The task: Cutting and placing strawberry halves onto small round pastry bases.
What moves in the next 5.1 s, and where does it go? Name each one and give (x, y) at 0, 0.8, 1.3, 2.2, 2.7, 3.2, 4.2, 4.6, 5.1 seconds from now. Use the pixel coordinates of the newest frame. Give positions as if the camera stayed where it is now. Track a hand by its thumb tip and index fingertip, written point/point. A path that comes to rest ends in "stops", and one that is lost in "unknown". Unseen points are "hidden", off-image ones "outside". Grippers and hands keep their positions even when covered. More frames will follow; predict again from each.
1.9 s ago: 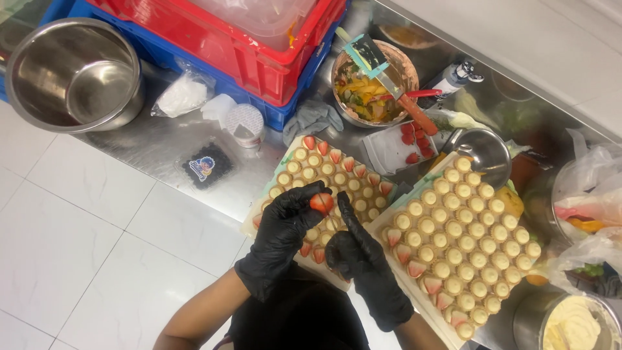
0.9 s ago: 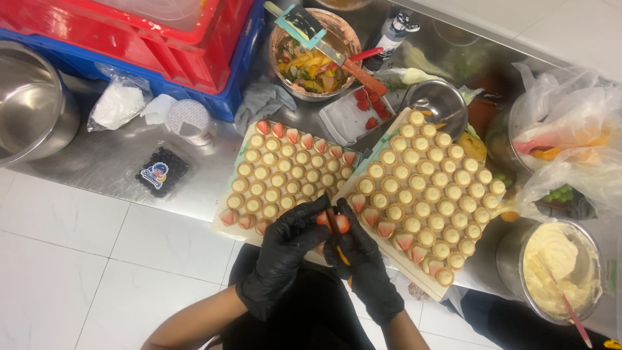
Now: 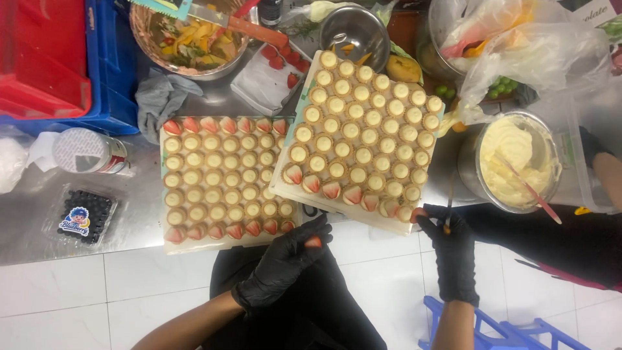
orange-handled knife: (449, 212) (370, 231) (360, 54) (361, 165) (361, 221) (260, 217) (268, 245) (266, 228) (186, 131)
strawberry half: (313, 243) (326, 229) (348, 67) (343, 62) stops
strawberry half: hidden hidden hidden hidden (286, 69) (231, 207) (231, 262) (198, 240) (153, 220)
left hand: (321, 251)/(324, 220) (327, 234)/(325, 198) (272, 217)/(242, 168) (294, 70)/(288, 53) (287, 74)/(285, 64) (236, 224)/(241, 186) (233, 275)/(232, 240) (188, 252)/(209, 219) (156, 235)/(160, 205)
right hand: (414, 219)/(419, 211) (352, 229)/(354, 207) (342, 66)/(343, 60) (373, 167)/(370, 142) (372, 237)/(357, 221) (275, 242)/(263, 190) (278, 262)/(262, 220) (263, 223)/(249, 197) (180, 133)/(175, 94)

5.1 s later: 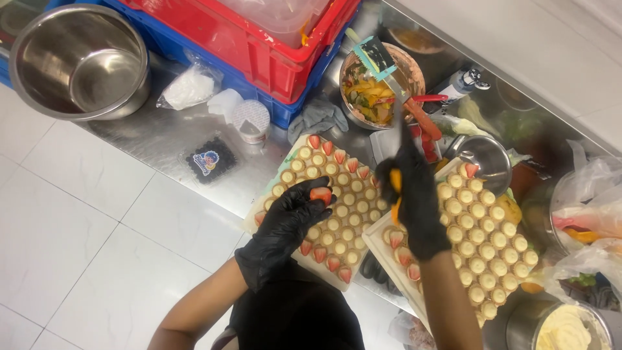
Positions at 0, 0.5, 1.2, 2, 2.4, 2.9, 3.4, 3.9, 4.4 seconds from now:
orange-handled knife: (397, 156) (350, 228) (296, 231) (237, 223) (248, 222) (295, 232) (333, 240) (410, 263) (523, 188)
strawberry half: hidden hidden hidden hidden hidden hidden (339, 232) (381, 248) (489, 191)
strawberry half: (321, 195) (342, 209) (264, 210) (198, 185) (228, 197) (290, 223) (327, 230) (369, 244) (368, 235)
left hand: (321, 207)/(328, 188) (342, 223)/(347, 198) (273, 219)/(257, 206) (208, 192)/(196, 177) (226, 204)/(219, 181) (287, 236)/(281, 208) (331, 245)/(335, 222) (371, 257)/(379, 241) (376, 239)/(378, 223)
right hand: (402, 156)/(402, 129) (355, 253)/(365, 215) (301, 237)/(295, 203) (253, 235)/(243, 212) (257, 236)/(249, 203) (295, 250)/(299, 209) (339, 251)/(348, 217) (386, 255)/(386, 238) (495, 188)/(497, 183)

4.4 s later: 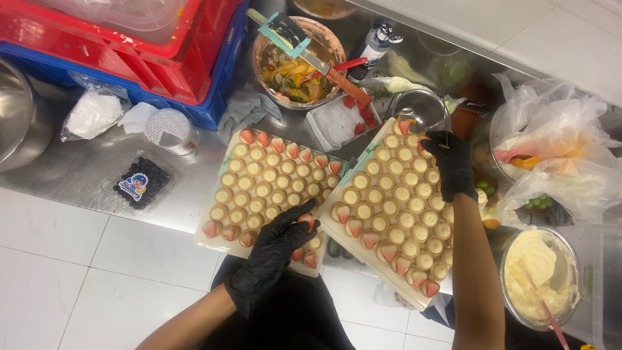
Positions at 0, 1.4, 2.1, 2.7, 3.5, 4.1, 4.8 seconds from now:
orange-handled knife: (447, 136) (466, 143) (446, 227) (381, 252) (300, 235) (321, 195) (269, 200)
strawberry half: (306, 222) (442, 150) (436, 151) stops
strawberry half: hidden hidden hidden (356, 146) (275, 227) (262, 200) (253, 184)
left hand: (305, 226)/(310, 208) (347, 157)/(348, 140) (374, 129)/(366, 129) (351, 149)/(358, 137) (284, 249)/(290, 214) (259, 213)/(273, 186) (256, 199)/(254, 168)
right hand: (422, 143)/(425, 137) (449, 148)/(448, 142) (442, 253)/(445, 232) (384, 251)/(381, 223) (312, 260)/(317, 217) (319, 192)/(315, 164) (278, 226)/(282, 181)

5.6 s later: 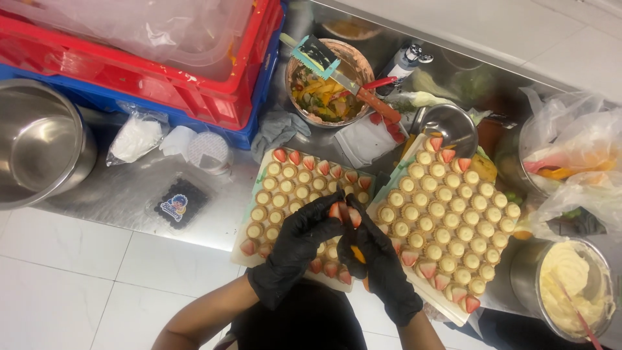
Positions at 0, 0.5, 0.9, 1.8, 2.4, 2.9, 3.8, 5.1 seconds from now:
orange-handled knife: (353, 241) (364, 251) (440, 211) (490, 204) (537, 188) (543, 196) hidden (325, 224)
strawberry half: (354, 218) (348, 223) (414, 222) (486, 174) stops
strawberry half: (336, 211) (335, 220) (378, 233) (431, 236) (510, 191) (501, 184) stops
strawberry half: hidden hidden hidden hidden hidden hidden (388, 160) (308, 224)
left hand: (335, 224)/(343, 202) (345, 229)/(352, 221) (392, 242)/(393, 223) (431, 243)/(423, 217) (440, 202)/(438, 178) (374, 138)/(370, 119) (383, 163)/(389, 153) (315, 237)/(311, 205)
right hand: (354, 233)/(344, 213) (367, 236)/(352, 215) (422, 224)/(416, 213) (479, 211)/(478, 197) (515, 191)/(515, 187) (528, 199)/(531, 196) unknown

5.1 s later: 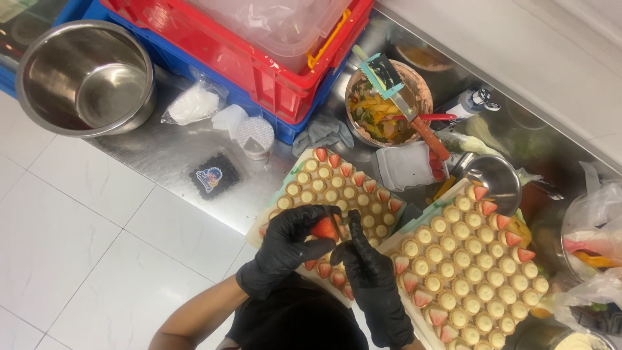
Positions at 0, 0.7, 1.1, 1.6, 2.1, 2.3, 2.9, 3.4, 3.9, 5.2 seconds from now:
orange-handled knife: (340, 233) (410, 118) (359, 187) (336, 211) (317, 214) (317, 219) (296, 211) (296, 201) (286, 200) (349, 181)
strawberry half: (326, 228) (311, 190) (310, 175) (332, 200) (311, 207) (308, 210) (248, 193) (237, 182) (246, 186) (255, 193)
strawberry half: hidden hidden hidden hidden hidden (319, 209) (252, 192) (240, 183) (262, 189) (323, 194)
left hand: (329, 243)/(334, 210) (316, 206)/(325, 177) (307, 185)/(312, 164) (328, 216)/(330, 190) (312, 224)/(312, 195) (310, 226)/(310, 196) (272, 193)/(263, 167) (234, 178)/(240, 162) (253, 185)/(262, 170) (261, 176)/(272, 166)
right hand: (345, 253)/(354, 215) (409, 129)/(403, 123) (361, 166)/(357, 143) (333, 231)/(345, 192) (319, 237)/(332, 194) (314, 230)/(327, 188) (301, 217)/(301, 182) (277, 209)/(277, 187) (260, 203)/(264, 180) (331, 196)/(326, 185)

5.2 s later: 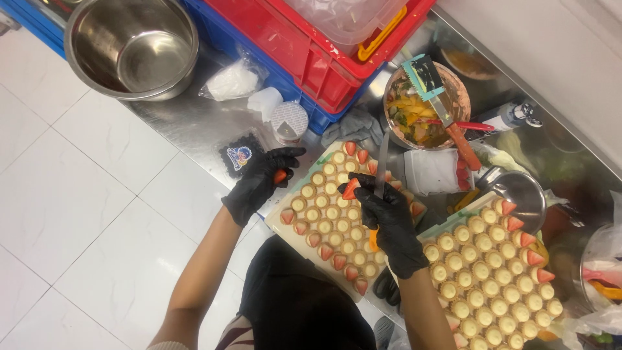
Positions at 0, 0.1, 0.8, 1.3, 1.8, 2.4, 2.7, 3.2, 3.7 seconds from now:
orange-handled knife: (380, 180) (375, 179) (365, 184) (361, 188) (358, 188) (300, 184) (292, 192) (300, 188) (304, 168)
strawberry half: (280, 176) (282, 179) hidden hidden (251, 172) hidden hidden hidden (241, 180)
strawberry half: (351, 189) (345, 189) (337, 194) (334, 197) (331, 198) (302, 215) (292, 208) (296, 194) (299, 188)
left hand: (289, 160)/(301, 152) (291, 164)/(303, 152) (276, 165)/(276, 138) (265, 156)/(264, 130) (256, 153)/(255, 125) (273, 168)/(275, 162) (256, 163)/(253, 158) (255, 162)/(256, 158) (246, 156)/(253, 150)
right hand: (359, 192)/(355, 180) (355, 193)/(350, 180) (346, 197)/(339, 185) (343, 199)/(336, 186) (340, 201)/(333, 188) (301, 215)/(294, 198) (291, 213)/(283, 192) (292, 198)/(288, 178) (297, 187)/(293, 176)

